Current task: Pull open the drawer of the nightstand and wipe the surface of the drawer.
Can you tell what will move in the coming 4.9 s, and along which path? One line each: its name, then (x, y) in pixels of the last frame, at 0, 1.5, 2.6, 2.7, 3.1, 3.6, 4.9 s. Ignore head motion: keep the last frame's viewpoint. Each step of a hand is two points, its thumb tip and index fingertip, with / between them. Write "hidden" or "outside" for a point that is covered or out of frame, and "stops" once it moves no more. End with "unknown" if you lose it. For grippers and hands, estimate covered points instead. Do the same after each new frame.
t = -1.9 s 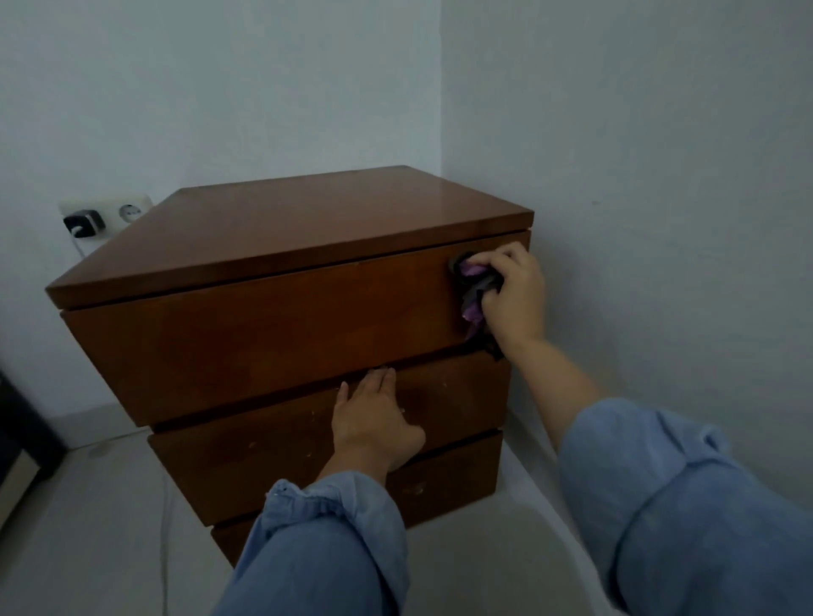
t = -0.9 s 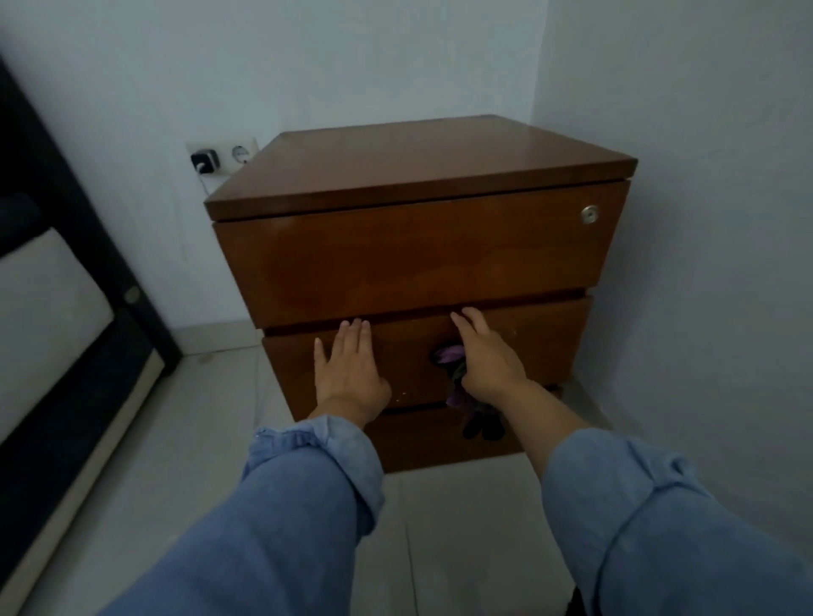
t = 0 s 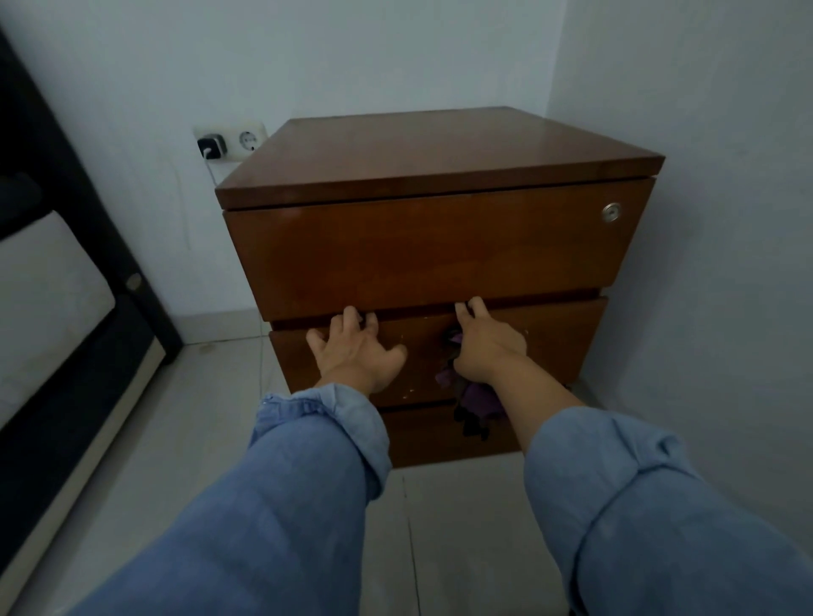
purple and gray rag: (467, 391) (573, 328) (414, 364) (423, 367) (465, 326) (386, 343) (303, 359)
brown wooden drawer: (434, 358) (431, 384) (439, 375) (439, 375) (439, 375) (439, 375) (446, 377)
left hand: (403, 339)/(373, 311) (484, 380)/(460, 311) (402, 388)/(375, 318) (384, 386)/(361, 317) (378, 391)/(348, 317) (354, 388)/(332, 319) (279, 404)/(284, 370)
right hand: (464, 355)/(460, 299) (597, 324)/(587, 288) (437, 369)/(425, 309) (443, 360)/(429, 305) (489, 313)/(493, 303) (402, 328)/(394, 310) (327, 383)/(301, 338)

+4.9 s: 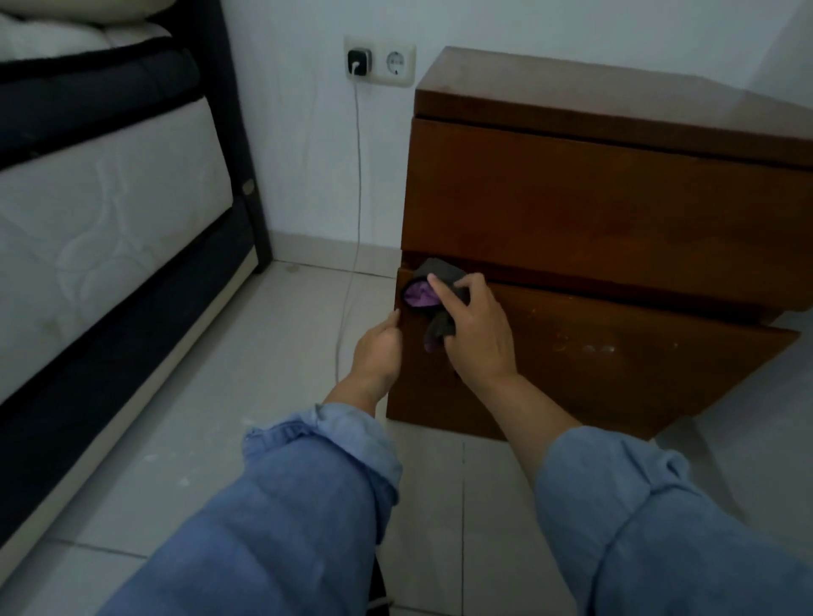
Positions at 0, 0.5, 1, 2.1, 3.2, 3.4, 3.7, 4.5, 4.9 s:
purple and gray rag: (432, 298) (416, 339) (437, 353) (522, 321) (558, 320) (522, 369) (508, 403) (549, 408) (593, 346)
brown wooden drawer: (565, 359) (556, 335) (565, 339) stops
left hand: (394, 337)/(400, 305) (402, 306)/(420, 309) (411, 325)/(419, 296) (455, 315)/(458, 272) (515, 317)/(521, 277) (515, 312)/(522, 279) (510, 312)/(520, 281) (549, 314)/(557, 288) (555, 322)/(557, 290)
right hand: (450, 330)/(437, 276) (425, 361)/(412, 321) (451, 357)/(443, 312) (541, 339)/(532, 296) (579, 336)/(568, 294) (536, 387)/(522, 348) (521, 410)/(508, 380) (561, 410)/(546, 386) (614, 368)/(606, 325)

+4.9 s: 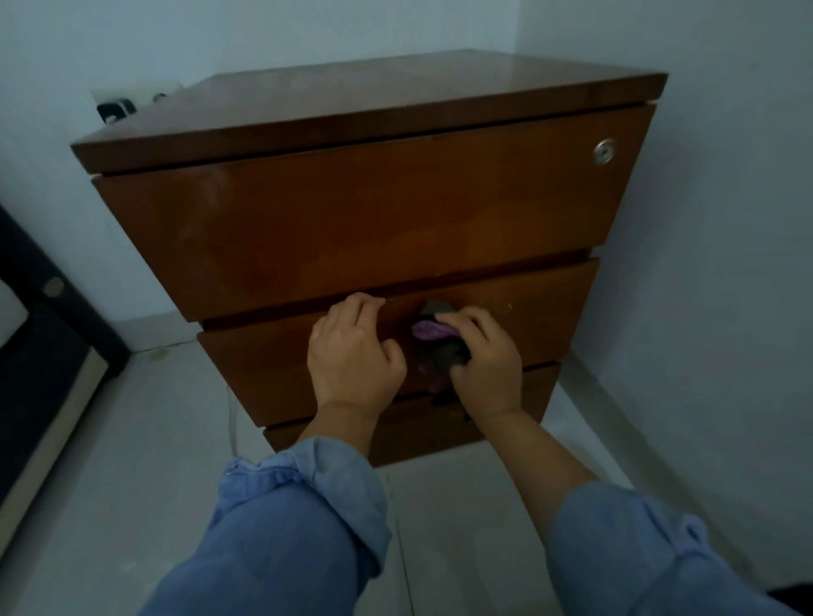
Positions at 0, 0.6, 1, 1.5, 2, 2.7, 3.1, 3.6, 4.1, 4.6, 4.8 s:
purple and gray rag: (438, 345) (427, 397) (463, 347) (463, 398) (507, 317) (504, 386) (524, 318) (544, 372) (553, 293) (541, 375) (533, 402)
left hand: (382, 341)/(379, 303) (379, 340)/(379, 304) (399, 341)/(403, 296) (426, 333)/(423, 292) (452, 322)/(440, 278) (470, 336)/(459, 288) (503, 320)/(494, 267) (509, 326)/(493, 270) (481, 395)/(487, 332) (478, 395)/(479, 339) (462, 430)/(461, 373)
right hand: (464, 361)/(442, 320) (444, 397)/(428, 376) (486, 354)/(469, 305) (474, 401)/(458, 376) (530, 324)/(510, 287) (515, 386)/(498, 359) (544, 334)/(529, 296) (549, 360)/(544, 341) (569, 296)/(612, 294) (551, 355)/(563, 348) (530, 359)/(528, 370)

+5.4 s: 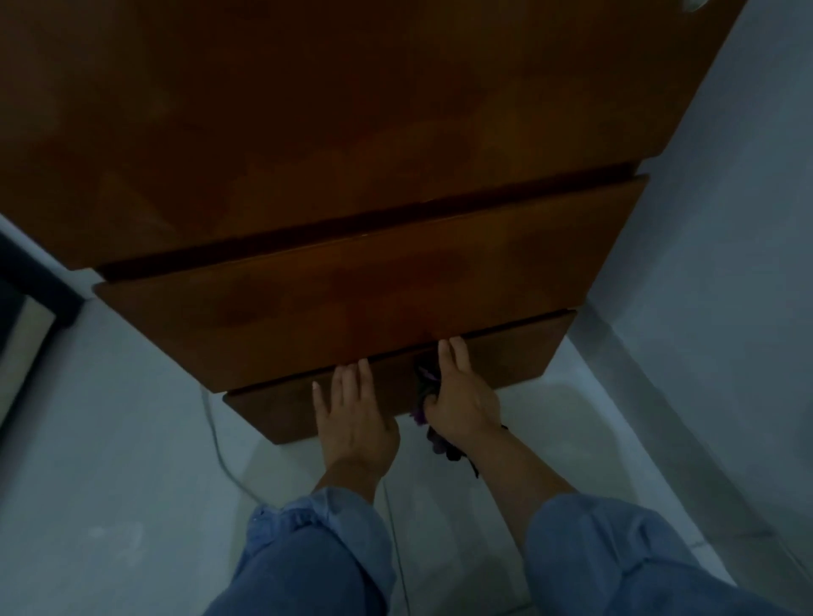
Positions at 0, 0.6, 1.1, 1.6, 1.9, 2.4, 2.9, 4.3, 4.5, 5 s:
purple and gray rag: (428, 404) (443, 437) (451, 411) (549, 351) (489, 369) (466, 389) (383, 410) (464, 432) (472, 386) (463, 367)
brown wooden drawer: (403, 385) (405, 395) (411, 403) (401, 403) (401, 403) (401, 403) (401, 403) (405, 406) (409, 400) (401, 387)
left hand: (386, 405)/(356, 349) (400, 383)/(366, 357) (405, 388)/(372, 348) (484, 426)/(446, 349) (477, 421)/(445, 348) (381, 444)/(346, 373) (286, 434)/(230, 410) (339, 430)/(318, 418) (350, 413)/(326, 402) (355, 393)/(330, 380)
right hand: (430, 392)/(445, 336) (428, 387)/(444, 333) (454, 371)/(457, 341) (569, 341)/(574, 307) (508, 369)/(502, 329) (481, 381)/(478, 334) (402, 416)/(386, 358) (475, 392)/(467, 396) (494, 371)/(482, 368) (485, 353)/(484, 342)

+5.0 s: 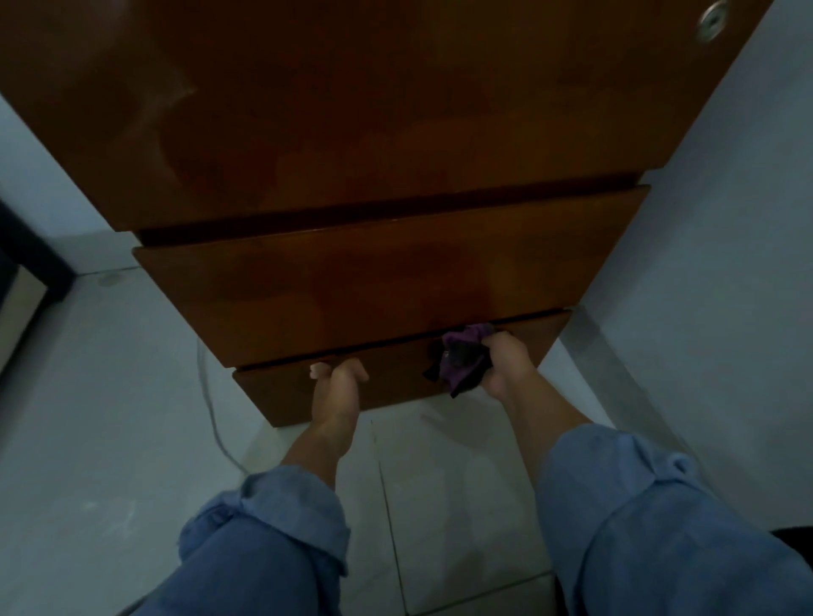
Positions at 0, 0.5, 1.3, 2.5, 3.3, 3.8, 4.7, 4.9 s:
purple and gray rag: (462, 358) (510, 384) (401, 398) (406, 374) (263, 442) (393, 375) (357, 359) (319, 369)
left hand: (364, 374)/(338, 362) (404, 416)/(391, 359) (364, 415)/(386, 362) (274, 429)/(240, 387) (202, 380)/(241, 374) (213, 393)/(246, 380) stops
right hand: (485, 345)/(484, 336) (563, 356)/(555, 377) (419, 372)/(419, 361) (422, 367)/(403, 363) (265, 416)/(246, 425) (401, 369)/(387, 367) (363, 362)/(356, 354) (324, 356)/(325, 362)

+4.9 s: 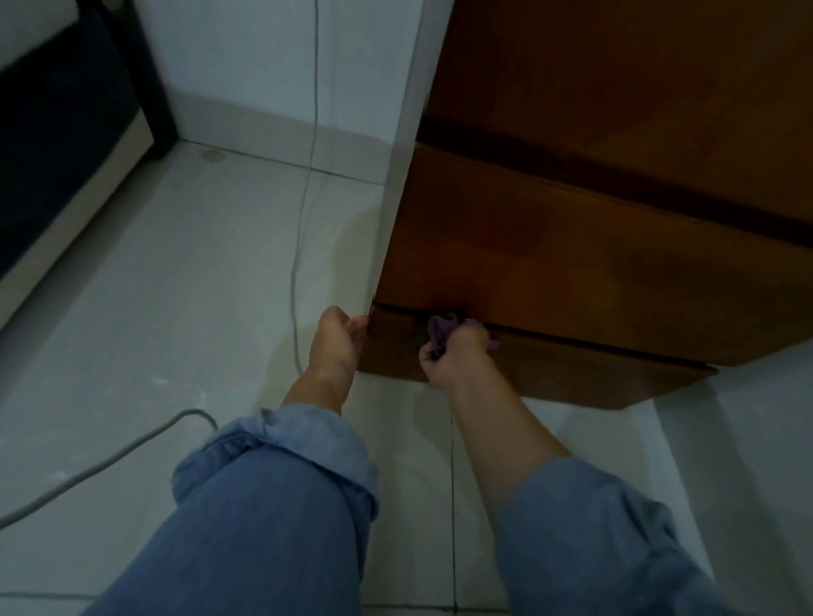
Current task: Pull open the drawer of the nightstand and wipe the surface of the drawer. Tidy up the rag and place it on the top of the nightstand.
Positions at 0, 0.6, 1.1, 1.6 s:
purple and gray rag: (443, 334) (342, 405) (583, 344) hidden
left hand: (347, 319)/(374, 320) (310, 355)/(336, 390) (649, 297)/(602, 290) unknown
right hand: (457, 323)/(448, 329) (332, 391)/(348, 353) (712, 297)/(621, 301) unknown

